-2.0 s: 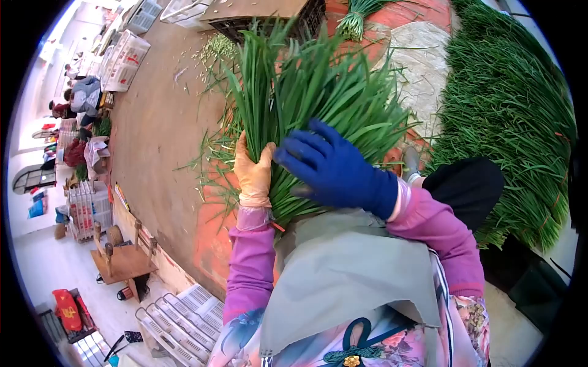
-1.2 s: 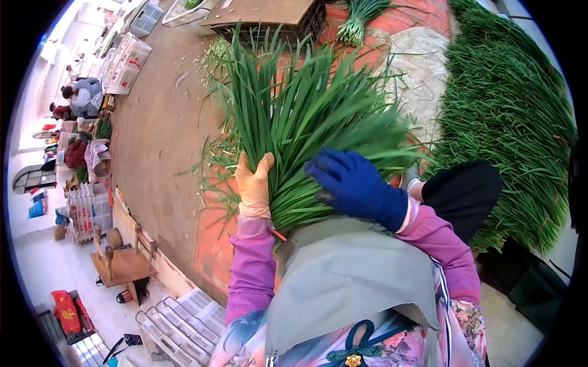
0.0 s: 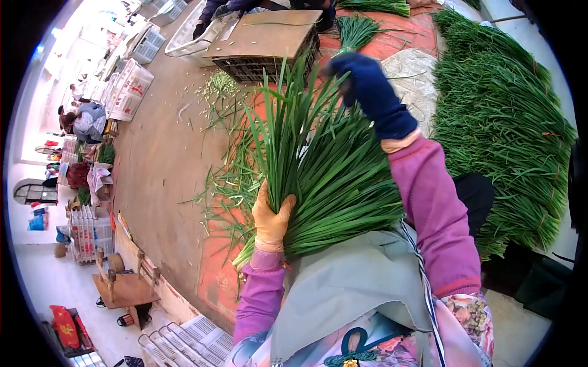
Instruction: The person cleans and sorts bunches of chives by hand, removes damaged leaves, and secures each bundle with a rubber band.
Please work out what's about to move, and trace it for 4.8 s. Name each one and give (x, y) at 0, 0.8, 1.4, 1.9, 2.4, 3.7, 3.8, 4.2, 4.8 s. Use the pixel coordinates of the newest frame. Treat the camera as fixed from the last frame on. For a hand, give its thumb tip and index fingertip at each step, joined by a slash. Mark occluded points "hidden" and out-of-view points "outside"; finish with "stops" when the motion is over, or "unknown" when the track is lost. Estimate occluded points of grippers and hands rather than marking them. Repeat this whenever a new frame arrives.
bunch of green chives with red rubber band: (317, 174) (323, 175) (303, 166) (307, 158) (327, 175) (323, 188) (323, 188) (323, 188) (317, 178)
single damaged chive leaf: hidden hidden hidden hidden hidden (294, 111) (280, 125) (263, 142) (234, 168)
left hand: (291, 197)/(275, 177) (306, 230)/(259, 177) (283, 184)/(265, 154) (290, 176)/(263, 154) (318, 195)/(276, 152) (298, 185)/(299, 175) (297, 184)/(302, 176) (278, 179)/(286, 173) (265, 199)/(274, 193)
right hand: (338, 68)/(327, 70) (429, 87)/(422, 73) (336, 230)/(325, 222) (322, 208)/(303, 195) (369, 107)/(365, 99) (334, 153)/(324, 135) (321, 171)/(310, 151) (314, 185)/(303, 185) (298, 195)/(299, 197)

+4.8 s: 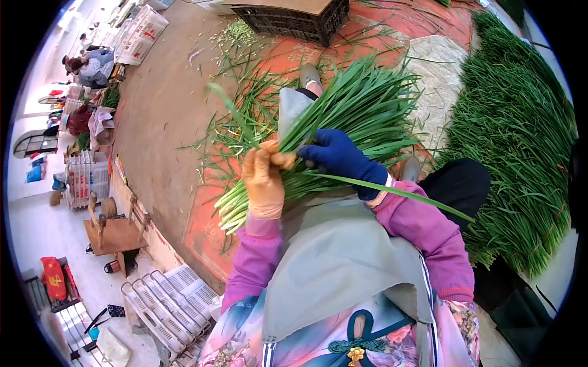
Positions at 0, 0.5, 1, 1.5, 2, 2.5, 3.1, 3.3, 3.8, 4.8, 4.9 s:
bunch of green chives with red rubber band: (323, 138) (319, 143) (322, 142) (318, 139) (320, 135) (309, 125) (297, 120) (305, 122) (316, 132) (324, 119) (325, 118)
left hand: (263, 150)/(274, 145) (205, 164)/(191, 158) (254, 171)/(255, 170) (281, 164)/(279, 152) (252, 168)/(213, 146) (261, 178)/(266, 151) (269, 144)/(266, 126) (275, 147)/(275, 129) (307, 148)/(270, 116) (312, 124)/(304, 95) (314, 128)/(320, 109)
right hand: (300, 151)/(301, 154) (299, 150)/(299, 153) (300, 149)/(300, 152) (293, 150)/(288, 142) (288, 158)/(283, 145) (309, 190)/(299, 171) (305, 217)/(297, 206) (305, 218)/(299, 207) (320, 128)/(321, 114) (315, 161)/(305, 153) (316, 162)/(306, 153)

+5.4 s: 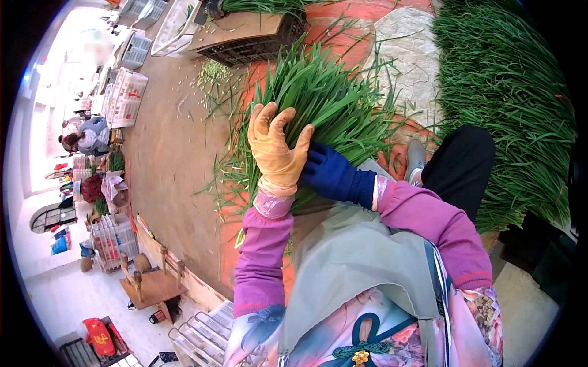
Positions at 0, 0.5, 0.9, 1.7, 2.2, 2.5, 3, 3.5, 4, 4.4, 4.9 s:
bunch of green chives with red rubber band: (308, 133) (307, 133) (288, 152) (284, 157) (287, 152) (293, 145) (280, 138) (275, 149) (273, 142) (274, 144) (273, 147)
left hand: (307, 128)/(293, 113) (286, 142)/(287, 134) (187, 226)/(189, 217) (220, 197)/(214, 176) (214, 214)/(185, 196) (280, 203)/(250, 156) (261, 169)/(256, 158) (241, 166)/(242, 162) (248, 166)/(248, 163) (252, 164)/(252, 161) (254, 163)/(254, 159)
right hand: (307, 182)/(296, 177) (309, 182)/(298, 178) (311, 180)/(299, 177) (315, 178)/(300, 174) (311, 177)/(299, 172) (311, 177)/(297, 173) (312, 228)/(294, 225) (307, 186)/(291, 175) (282, 202)/(269, 198) (283, 138)/(281, 117) (284, 162)/(285, 150)

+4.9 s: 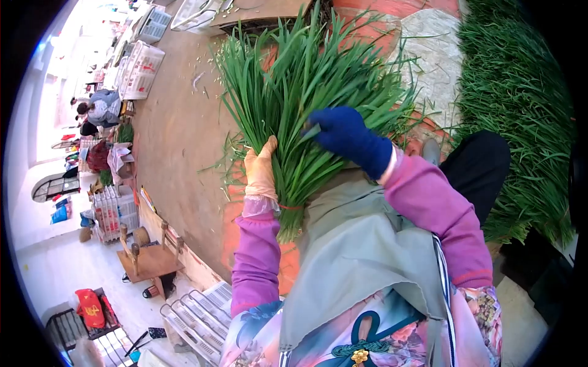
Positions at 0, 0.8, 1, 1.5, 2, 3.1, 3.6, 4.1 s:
bunch of green chives with red rubber band: (294, 124) (315, 129) (318, 129) (307, 115) (324, 129) (301, 132) (299, 132) (302, 129)
left hand: (272, 138)/(271, 135) (303, 139)/(294, 132) (304, 137)/(293, 131) (287, 116)/(283, 111) (315, 171)/(281, 121) (284, 148)/(280, 140) (283, 150)/(276, 140) (288, 148)/(278, 136)
right hand: (305, 139)/(306, 128) (348, 119)/(339, 125) (392, 116)/(378, 127) (347, 162)/(337, 139) (363, 141)/(351, 124) (323, 187)/(306, 166) (317, 186)/(305, 165) (311, 180)/(298, 158)

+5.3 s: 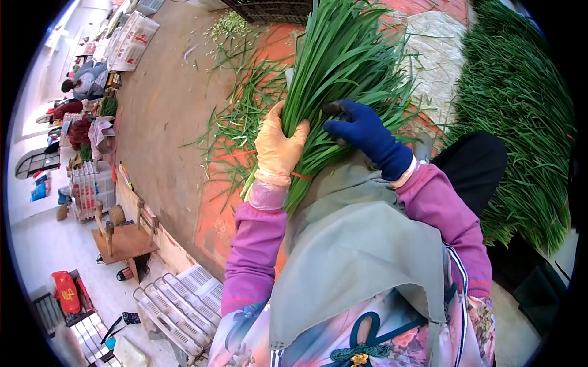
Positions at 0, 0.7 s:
bunch of green chives with red rubber band: (320, 101) (333, 108)
left hand: (304, 122)/(285, 103) (317, 131)/(297, 106)
right hand: (327, 123)/(328, 112) (327, 138)/(328, 137)

